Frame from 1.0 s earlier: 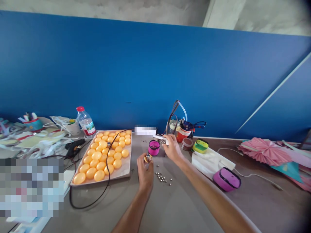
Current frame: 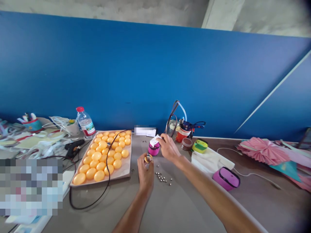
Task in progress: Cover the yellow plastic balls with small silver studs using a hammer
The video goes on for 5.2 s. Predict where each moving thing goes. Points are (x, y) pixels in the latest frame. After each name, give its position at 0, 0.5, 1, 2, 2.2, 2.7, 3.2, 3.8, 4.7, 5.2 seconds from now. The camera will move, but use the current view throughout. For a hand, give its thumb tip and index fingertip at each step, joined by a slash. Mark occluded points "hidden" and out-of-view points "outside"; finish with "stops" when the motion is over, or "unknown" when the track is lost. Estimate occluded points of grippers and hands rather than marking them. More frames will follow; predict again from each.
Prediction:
yellow plastic ball with silver studs: (148, 159) (148, 158) (148, 158) (150, 159) (149, 158) (152, 159) (152, 159) (156, 160) (157, 162) (153, 159)
small white cardboard box: (155, 141) (168, 140) (174, 151) (176, 156) stops
left hand: (151, 161)/(147, 154) (151, 161)/(147, 154) (151, 161)/(147, 154) (152, 162)/(149, 155) (152, 162)/(148, 154) (153, 162)/(150, 154) (154, 163)/(151, 155) (156, 166)/(156, 156) (157, 166)/(158, 158) (155, 161)/(151, 156)
right hand: (162, 144)/(155, 140) (170, 145)/(171, 140) (176, 154)/(176, 147) (167, 159)/(163, 156) (163, 164)/(157, 161) (161, 166)/(158, 169) (164, 160)/(165, 162) (163, 162)/(164, 163) (161, 164)/(162, 165) (163, 166)/(162, 166)

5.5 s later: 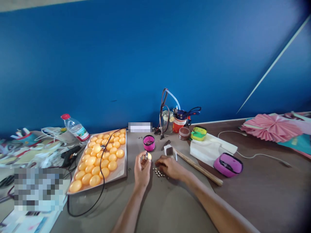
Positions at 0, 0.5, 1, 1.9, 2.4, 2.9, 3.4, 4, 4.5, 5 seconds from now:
yellow plastic ball with silver studs: (147, 157) (147, 155) (149, 156) (148, 156) (151, 157) (152, 158) (153, 159) (154, 160) (149, 157) (144, 156)
left hand: (149, 158)/(146, 153) (149, 158)/(144, 152) (151, 159)/(147, 152) (151, 159)/(147, 152) (153, 160)/(149, 153) (155, 162)/(152, 153) (155, 163)/(153, 154) (156, 164)/(154, 155) (150, 158)/(147, 152) (141, 154)/(145, 150)
right hand: (161, 167)/(155, 167) (158, 166)/(157, 169) (158, 157)/(159, 159) (158, 159)/(159, 164) (158, 159)/(158, 159) (158, 160)/(157, 160) (158, 161)/(157, 162) (157, 160)/(160, 161) (161, 156)/(161, 156) (161, 161)/(157, 161)

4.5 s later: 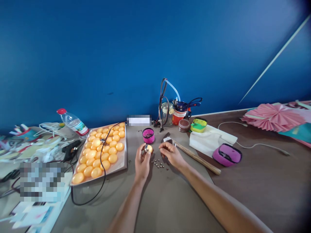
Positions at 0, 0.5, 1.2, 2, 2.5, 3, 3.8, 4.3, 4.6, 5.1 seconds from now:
yellow plastic ball with silver studs: (148, 150) (143, 149) (144, 152) (144, 149) (144, 149) (144, 149) (141, 153) stops
small white cardboard box: (169, 141) (169, 141) (169, 141) (169, 141) (177, 135) stops
wooden-handled hammer: (194, 157) (194, 157) (194, 157) (194, 157) (194, 157) (194, 157) (175, 152) (162, 161) (162, 157) (164, 156)
left hand: (149, 151)/(146, 145) (140, 147)/(144, 143) (144, 149)/(145, 146) (142, 148)/(143, 144) (143, 148)/(144, 144) (142, 148)/(144, 142) (135, 147)/(144, 148) (132, 148)/(141, 153) stops
right hand: (160, 149)/(160, 149) (160, 153)/(157, 153) (157, 162)/(154, 160) (160, 153)/(156, 151) (168, 146)/(163, 142) (176, 144)/(174, 143) (168, 144)/(167, 148) (157, 155)/(157, 160) (159, 154)/(158, 158) (159, 152)/(161, 159)

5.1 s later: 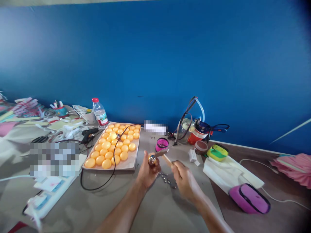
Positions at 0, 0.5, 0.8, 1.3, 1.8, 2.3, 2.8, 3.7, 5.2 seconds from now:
wooden-handled hammer: (176, 170) (173, 172) (175, 169) (174, 171) (175, 169) (175, 171) (175, 170) (179, 169) (191, 161)
right hand: (173, 164)/(172, 172) (171, 166)/(171, 174) (172, 166)/(170, 172) (171, 167)/(172, 175) (172, 166)/(172, 173) (171, 167)/(173, 175) (173, 166)/(173, 174) (174, 165)/(174, 173) (187, 157)/(187, 161)

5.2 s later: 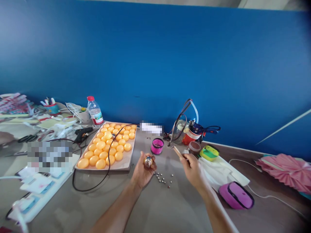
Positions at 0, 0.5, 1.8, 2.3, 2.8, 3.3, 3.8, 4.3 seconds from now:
wooden-handled hammer: (186, 162) (191, 174) (193, 177) stops
left hand: (144, 151)/(150, 157) (148, 154)/(151, 156) (148, 154)/(152, 152) (147, 152)/(153, 152) (150, 154)/(154, 154) (151, 155)/(154, 155) (152, 155)/(155, 156) (151, 158)/(154, 157)
right hand: (182, 158)/(181, 161) (180, 162)/(181, 162) (168, 162)/(168, 163) (157, 159)/(158, 159) (156, 163)/(156, 163) (156, 164)/(155, 166) stops

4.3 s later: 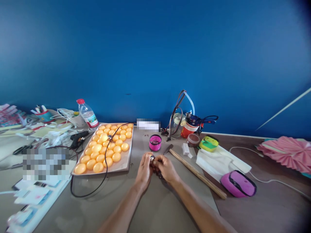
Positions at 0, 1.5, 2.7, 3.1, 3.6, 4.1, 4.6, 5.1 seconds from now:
right hand: (153, 162)/(155, 164) (161, 169)/(155, 168) (157, 159)/(156, 157) (154, 160)/(156, 161) (155, 160)/(156, 162) (153, 159)/(158, 162) (158, 158)/(160, 158) (160, 166)/(155, 165)

